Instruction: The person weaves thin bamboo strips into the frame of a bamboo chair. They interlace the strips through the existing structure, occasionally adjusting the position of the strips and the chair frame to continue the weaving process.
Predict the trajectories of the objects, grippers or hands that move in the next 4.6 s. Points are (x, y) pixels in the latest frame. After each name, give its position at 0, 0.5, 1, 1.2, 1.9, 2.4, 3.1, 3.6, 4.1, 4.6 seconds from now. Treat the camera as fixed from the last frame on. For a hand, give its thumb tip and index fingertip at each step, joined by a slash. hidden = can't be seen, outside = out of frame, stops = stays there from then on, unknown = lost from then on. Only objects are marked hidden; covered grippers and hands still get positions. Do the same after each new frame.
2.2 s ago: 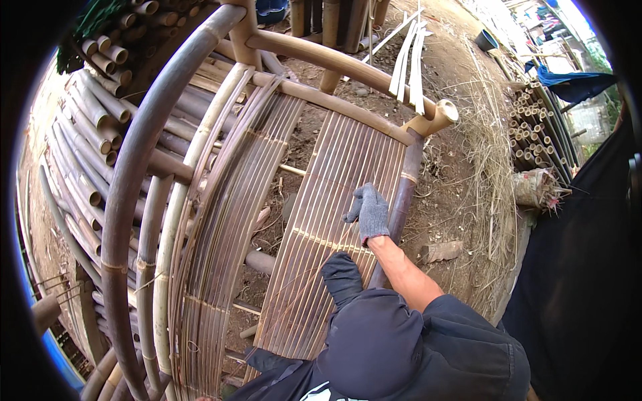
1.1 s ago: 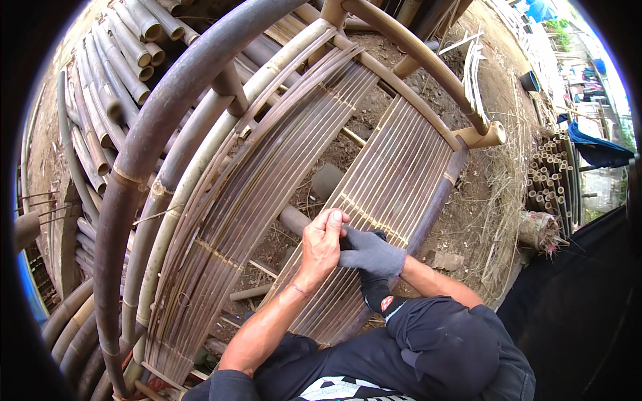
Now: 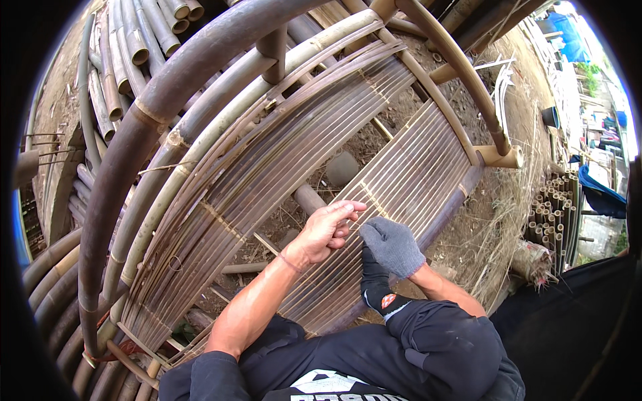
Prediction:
thin reddish-brown binding string: (363, 216) (366, 216) (364, 218) (357, 216) (368, 205) (293, 204) (354, 219) (337, 214) (335, 214) (321, 243)
left hand: (350, 207)/(363, 207) (347, 202)/(363, 208) (358, 214)/(364, 225) (361, 222)/(363, 227) (377, 220)/(372, 196) (239, 132)/(244, 134) (347, 228)/(352, 216) (334, 213)/(333, 216) (329, 213)/(329, 215) (320, 230)/(315, 228)
right hand: (364, 232)/(365, 231) (372, 225)/(370, 232) (371, 223)/(372, 207) (361, 223)/(361, 210) (372, 208)/(371, 196) (373, 202)/(370, 193) (358, 230)/(360, 227) (355, 216)/(345, 207) (339, 215)/(338, 213) (326, 269)/(309, 270)

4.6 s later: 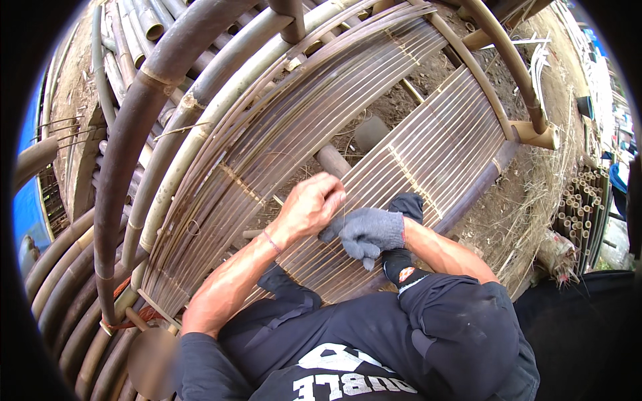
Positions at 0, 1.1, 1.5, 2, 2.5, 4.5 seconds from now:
thin reddish-brown binding string: (342, 209) (334, 202) (342, 198) (327, 180) (327, 176) (333, 187)
left hand: (341, 193)/(336, 192) (326, 209)/(320, 210) (346, 201)/(351, 189) (324, 182)/(322, 180) (319, 176)/(320, 166) (324, 180)/(323, 186)
right hand: (345, 237)/(329, 237) (346, 208)/(349, 199) (348, 211)/(356, 209) (330, 193)/(320, 184) (340, 178)/(339, 169) (341, 177)/(341, 161)

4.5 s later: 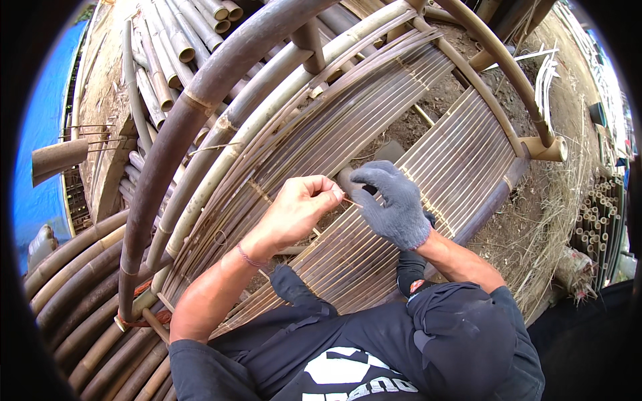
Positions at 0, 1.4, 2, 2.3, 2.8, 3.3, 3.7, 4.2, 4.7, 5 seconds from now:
thin reddish-brown binding string: (350, 200) (419, 260) (454, 171) (461, 163) (459, 163) (460, 162) (459, 161) (470, 178) (507, 189) (496, 178)
left hand: (342, 194)/(342, 200) (290, 212)/(286, 208) (249, 191)/(244, 191) (273, 200)/(267, 198) (332, 201)/(325, 196) (331, 212)/(325, 207) (352, 209)/(345, 204) (399, 200)/(391, 199) (511, 182)/(502, 174) (498, 172)/(490, 172)
right hand: (357, 193)/(357, 178) (553, 283)/(557, 286) (536, 153)/(538, 160) (537, 150)/(534, 157) (534, 154)/(534, 160) (528, 152)/(526, 158) (535, 145)/(532, 154) (522, 162)/(520, 170) (500, 182)/(500, 190) (491, 180)/(494, 187)

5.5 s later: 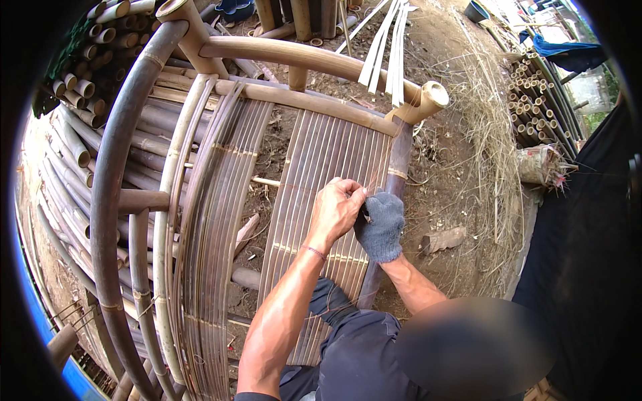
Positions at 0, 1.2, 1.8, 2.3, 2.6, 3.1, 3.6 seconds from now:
thin reddish-brown binding string: (366, 194) (297, 222) (297, 237) (287, 242) (321, 239) (287, 284) (269, 281)
left hand: (365, 191)/(358, 192) (263, 221)/(268, 222) (254, 231)/(247, 239) (257, 295)/(252, 298) (191, 391)/(187, 392) outside (245, 264)/(258, 262)
right hand: (356, 206)/(363, 210) (312, 240)/(299, 230) (324, 233)/(313, 233) (310, 208)/(291, 208) (370, 173)/(359, 184) (277, 253)/(282, 257) (293, 309)/(291, 306)

